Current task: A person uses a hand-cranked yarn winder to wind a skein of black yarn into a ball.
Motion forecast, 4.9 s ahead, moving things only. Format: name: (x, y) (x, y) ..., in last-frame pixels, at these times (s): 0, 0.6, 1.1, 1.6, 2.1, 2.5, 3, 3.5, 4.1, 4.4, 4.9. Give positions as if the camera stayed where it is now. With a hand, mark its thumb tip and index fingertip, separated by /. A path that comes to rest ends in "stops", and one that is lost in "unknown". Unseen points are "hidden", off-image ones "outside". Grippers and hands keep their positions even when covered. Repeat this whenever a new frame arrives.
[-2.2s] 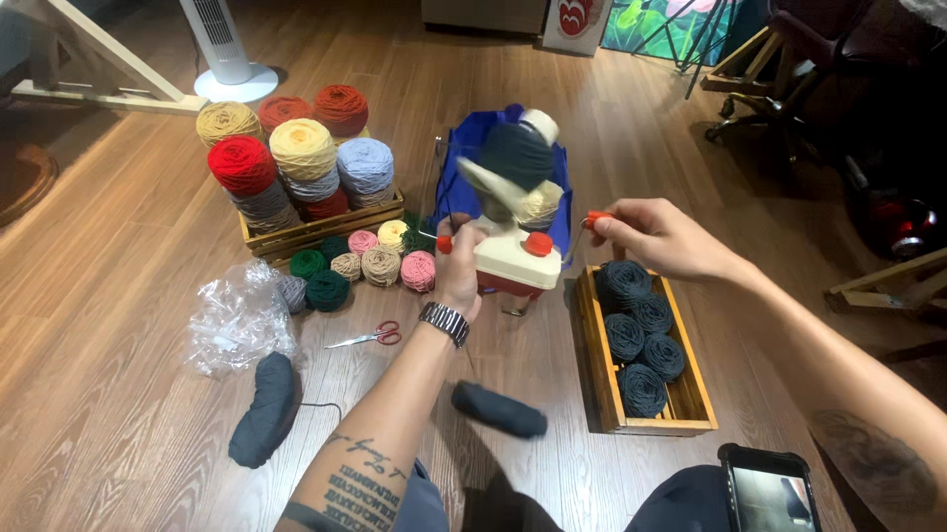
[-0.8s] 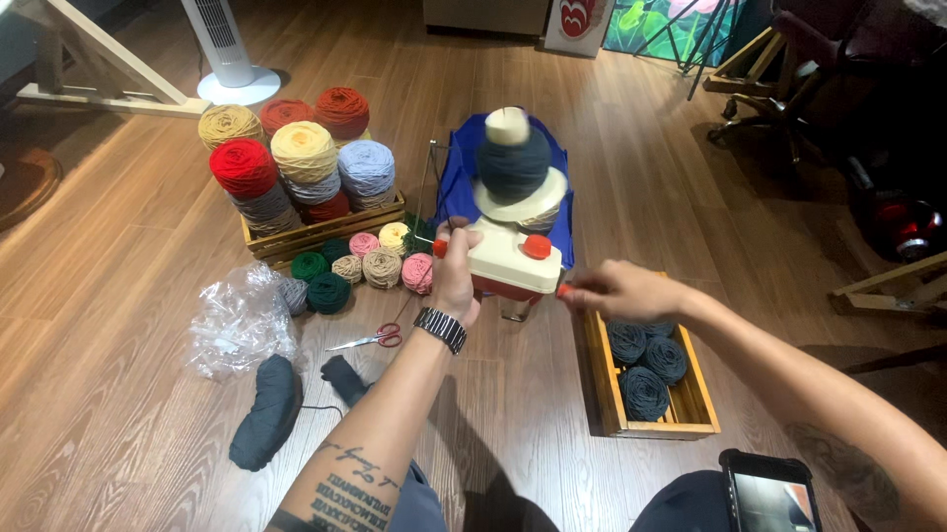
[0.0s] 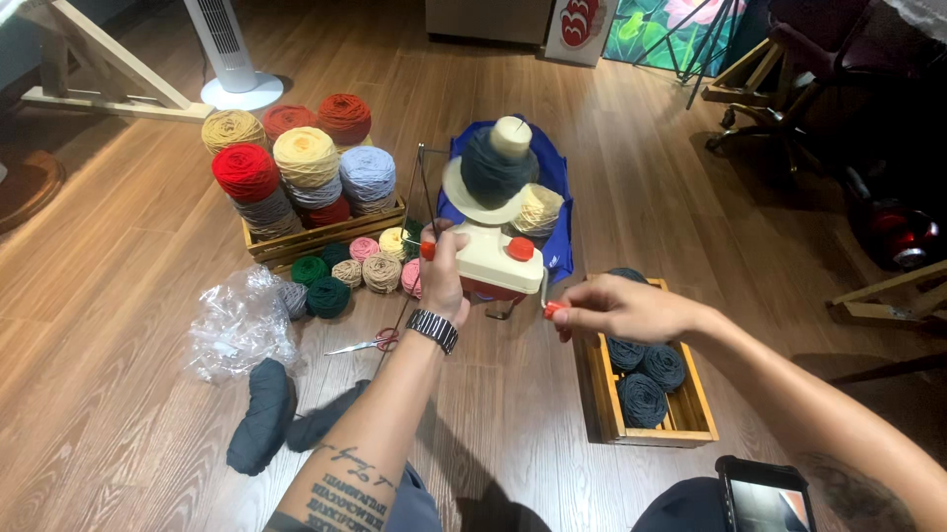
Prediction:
thin skein of black yarn: (323, 420) (397, 339) (393, 308) (463, 358) (570, 476) (573, 469) (473, 396) (364, 372) (431, 406) (463, 358) (449, 402)
right hand: (558, 309)/(563, 334) (582, 234)/(578, 255) (559, 308)/(564, 320) (565, 253)/(564, 270) (569, 269)/(573, 276) (555, 272)/(556, 290) (570, 269)/(575, 279) (549, 311)/(552, 329) (570, 237)/(565, 255) (546, 307)/(546, 328) (576, 227)/(570, 244)

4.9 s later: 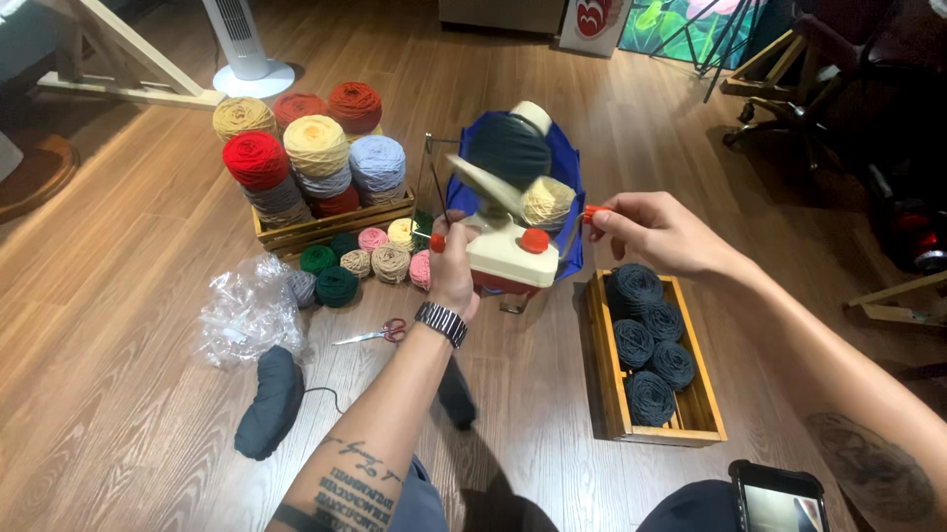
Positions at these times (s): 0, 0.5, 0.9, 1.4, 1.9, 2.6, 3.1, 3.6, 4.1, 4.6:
thin skein of black yarn: (456, 393) (453, 381) (452, 373) (452, 364) (478, 328) (382, 329) (312, 356) (347, 370) (457, 485) (466, 474)
right hand: (590, 218)/(583, 235) (574, 286)/(574, 297) (575, 251)/(569, 272) (583, 251)/(588, 261) (565, 315)/(568, 335) (597, 241)/(596, 254) (568, 295)/(573, 305) (598, 222)/(593, 238) (562, 296)/(567, 311) (588, 222)/(582, 242)

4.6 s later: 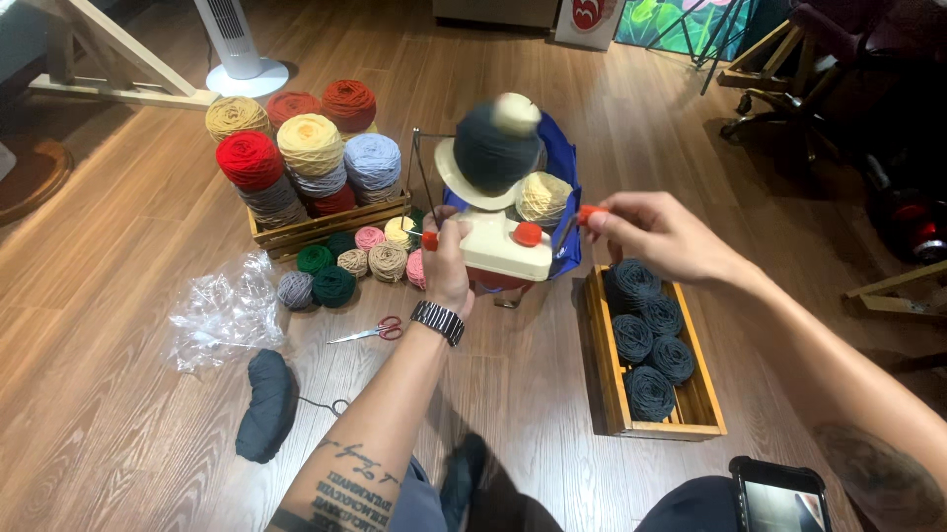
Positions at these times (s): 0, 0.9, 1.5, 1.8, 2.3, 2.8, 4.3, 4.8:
thin skein of black yarn: (463, 476) (320, 396) (464, 382) (482, 361) (479, 315) (389, 323) (452, 365) (479, 372)
right hand: (582, 220)/(577, 241) (581, 227)/(576, 242) (572, 259)/(576, 270) (569, 250)/(567, 267) (574, 245)/(578, 255) (547, 312)/(553, 325) (562, 277)/(561, 294) (576, 247)/(579, 256)

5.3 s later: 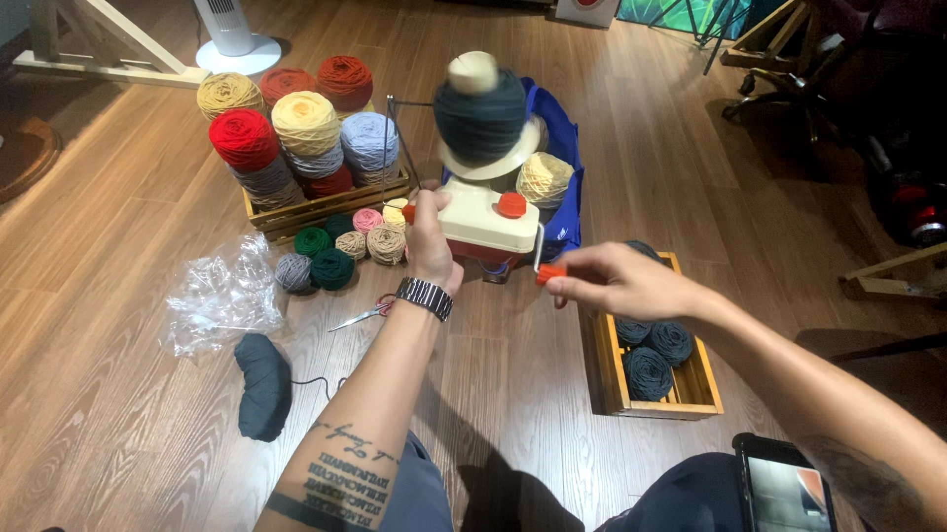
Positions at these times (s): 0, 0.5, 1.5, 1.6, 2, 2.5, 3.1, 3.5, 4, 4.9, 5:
cream and red hand-cranked yarn winder with dark yarn ball: (488, 211) (501, 223) (501, 222) (500, 225) (507, 223) (500, 226) (514, 232) (501, 225) stops
thin skein of black yarn: (508, 358) (532, 364) (440, 425) (435, 400) (342, 314) (440, 399) (515, 474) (460, 395) (392, 324) (570, 351) (580, 348)
left hand: (449, 200)/(442, 189) (457, 206)/(448, 197) (464, 207)/(453, 198) (464, 205)/(452, 197) (468, 211)/(459, 201) (465, 210)/(454, 201) (476, 213)/(464, 204) (461, 208)/(451, 199) (470, 217)/(462, 204) (466, 210)/(461, 203) (460, 209)/(455, 200)
right hand: (554, 278)/(554, 294) (581, 197)/(584, 206) (585, 216)/(586, 223) (578, 233)/(579, 242) (556, 278)/(562, 285) (584, 230)/(583, 240) (580, 240)/(584, 244) (582, 239)/(578, 252) (578, 228)/(583, 238) (586, 204)/(587, 217) (589, 197)/(589, 215)

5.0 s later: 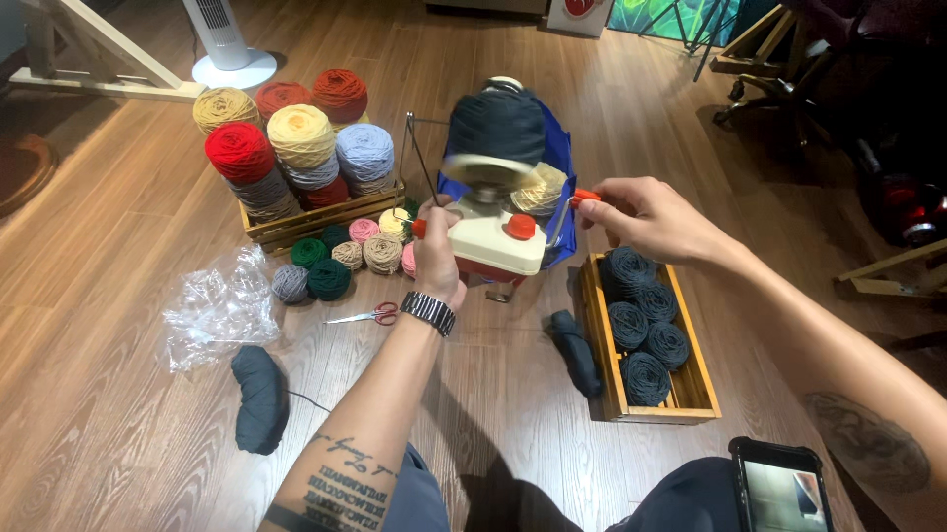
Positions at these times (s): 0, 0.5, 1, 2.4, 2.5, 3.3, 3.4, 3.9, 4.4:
cream and red hand-cranked yarn winder with dark yarn ball: (496, 232) (493, 231) (496, 230) (487, 232) (492, 240) (505, 250) (507, 254) (500, 287) (484, 276)
thin skein of black yarn: (574, 353) (492, 348) (397, 291) (417, 425) (436, 405) (502, 389) (502, 389) (502, 389) (485, 381)
left hand: (454, 217)/(449, 208) (450, 214)/(441, 201) (456, 218)/(449, 207) (451, 219)/(442, 208) (454, 221)/(444, 210) (470, 237)/(461, 214) (471, 232)/(457, 200) (481, 252)/(495, 202) (462, 242)/(485, 218)
right hand: (580, 204)/(580, 221) (553, 301)/(555, 321) (571, 214)/(570, 222) (545, 300)/(546, 316) (542, 309)/(546, 323) (581, 244)/(561, 223) (601, 206)/(578, 167) (562, 165)/(547, 190) (624, 139)/(611, 126)

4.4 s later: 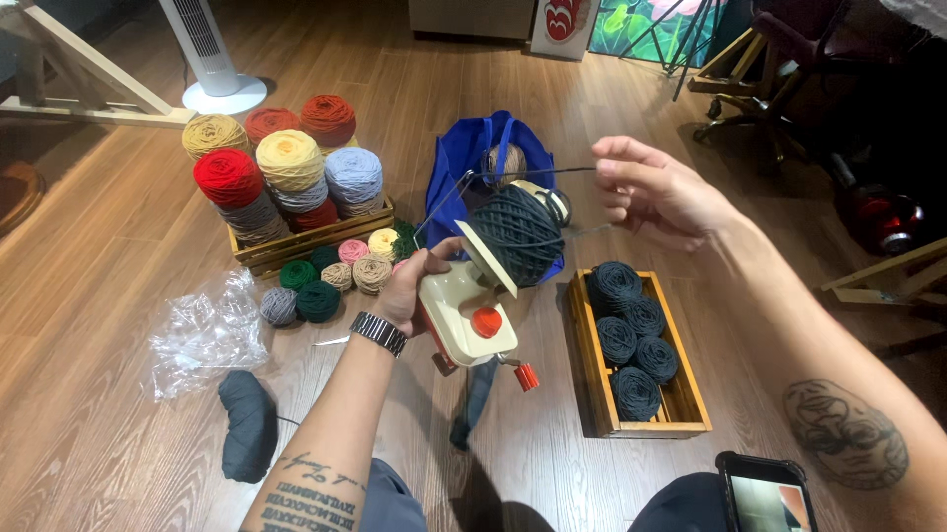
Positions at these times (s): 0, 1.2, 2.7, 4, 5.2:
cream and red hand-cranked yarn winder with dark yarn ball: (471, 299) (468, 297) (449, 310) (451, 303) (458, 298)
thin skein of black yarn: (472, 403) (450, 403) stops
left hand: (448, 266)/(470, 241) (443, 260)/(475, 243) (432, 268)/(469, 257) (429, 260)/(464, 253) (431, 256)/(466, 246)
right hand: (599, 167)/(586, 154) (539, 288)/(515, 257) (598, 204)/(595, 226) (582, 208)/(590, 239) (553, 281)/(520, 294)

